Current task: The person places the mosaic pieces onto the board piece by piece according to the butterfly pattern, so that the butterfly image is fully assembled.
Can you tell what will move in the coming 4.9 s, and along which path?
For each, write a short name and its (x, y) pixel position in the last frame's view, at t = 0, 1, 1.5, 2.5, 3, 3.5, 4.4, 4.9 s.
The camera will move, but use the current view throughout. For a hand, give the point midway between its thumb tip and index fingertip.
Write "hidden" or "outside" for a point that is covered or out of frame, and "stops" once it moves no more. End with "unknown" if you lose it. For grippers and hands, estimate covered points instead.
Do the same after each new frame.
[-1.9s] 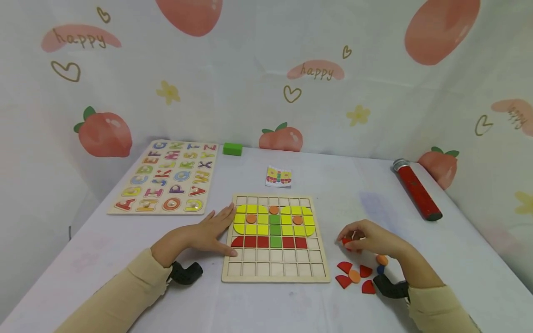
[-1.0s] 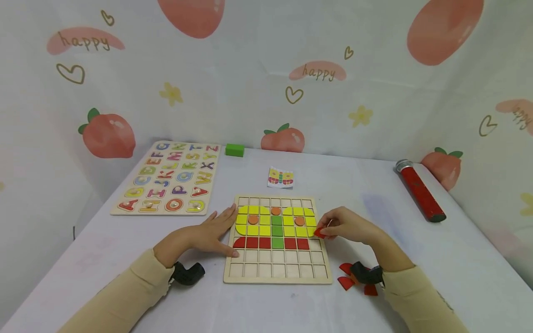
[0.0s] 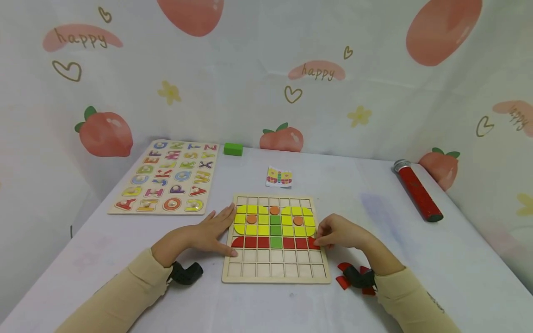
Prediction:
red quarter-circle tile: (343, 266) (343, 266) (343, 266) (343, 265) (343, 265) (335, 251) (316, 255) (315, 256)
right hand: (315, 245) (314, 245) (312, 245) (340, 269) (341, 269) (330, 252) (316, 254) (315, 254)

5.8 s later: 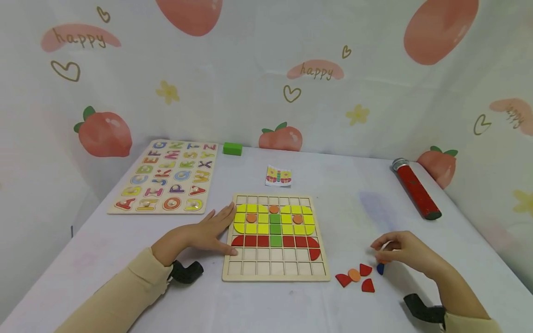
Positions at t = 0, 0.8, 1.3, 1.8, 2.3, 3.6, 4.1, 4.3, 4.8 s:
orange round tile: (381, 258) (381, 258) (374, 250) (346, 239) (316, 242) (303, 255) stops
right hand: (371, 254) (380, 262) (371, 249) (342, 239) (314, 240) (308, 250) (334, 260) (343, 265) (361, 271)

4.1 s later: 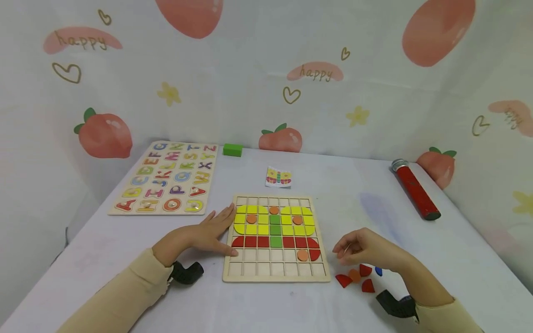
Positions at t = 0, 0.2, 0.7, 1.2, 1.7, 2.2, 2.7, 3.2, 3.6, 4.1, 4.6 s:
red quarter-circle tile: (365, 270) (365, 270) (364, 269) (365, 269) (352, 257) (316, 251) (292, 251) stops
right hand: (334, 260) (343, 265) (361, 271) (360, 272) (348, 259) (315, 250) (291, 252) (288, 253) (290, 255) (320, 253) (362, 262)

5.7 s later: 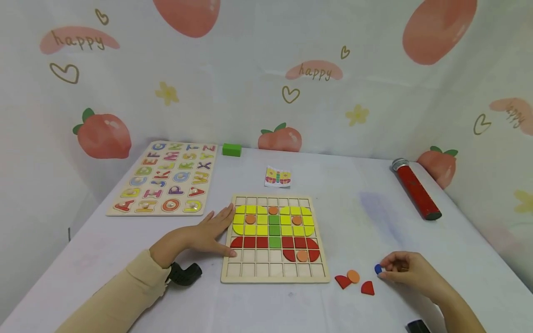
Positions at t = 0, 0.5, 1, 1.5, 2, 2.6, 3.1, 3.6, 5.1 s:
blue half-circle tile: (378, 269) (377, 269) (374, 265) (358, 258) (336, 249) (289, 241) (274, 251) stops
right hand: (379, 274) (376, 272) (373, 267) (357, 262) (334, 251) (287, 242) (274, 252) (274, 254) (286, 251)

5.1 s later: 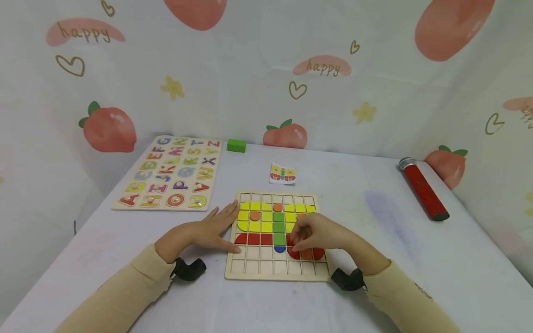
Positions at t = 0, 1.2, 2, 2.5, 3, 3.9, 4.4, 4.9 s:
red quarter-circle tile: hidden (372, 287) (372, 286) (359, 271) (317, 253) (266, 250) stops
right hand: (291, 249) (369, 286) (369, 290) (353, 275) (312, 256) (266, 248) (263, 253) (270, 247)

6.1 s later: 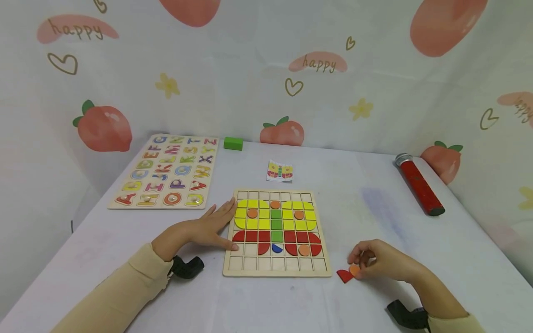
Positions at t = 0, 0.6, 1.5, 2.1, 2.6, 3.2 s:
orange round tile: (355, 270) (336, 252) (253, 246) stops
right hand: (350, 272) (329, 253) (250, 246) (250, 249) (275, 253) (325, 259)

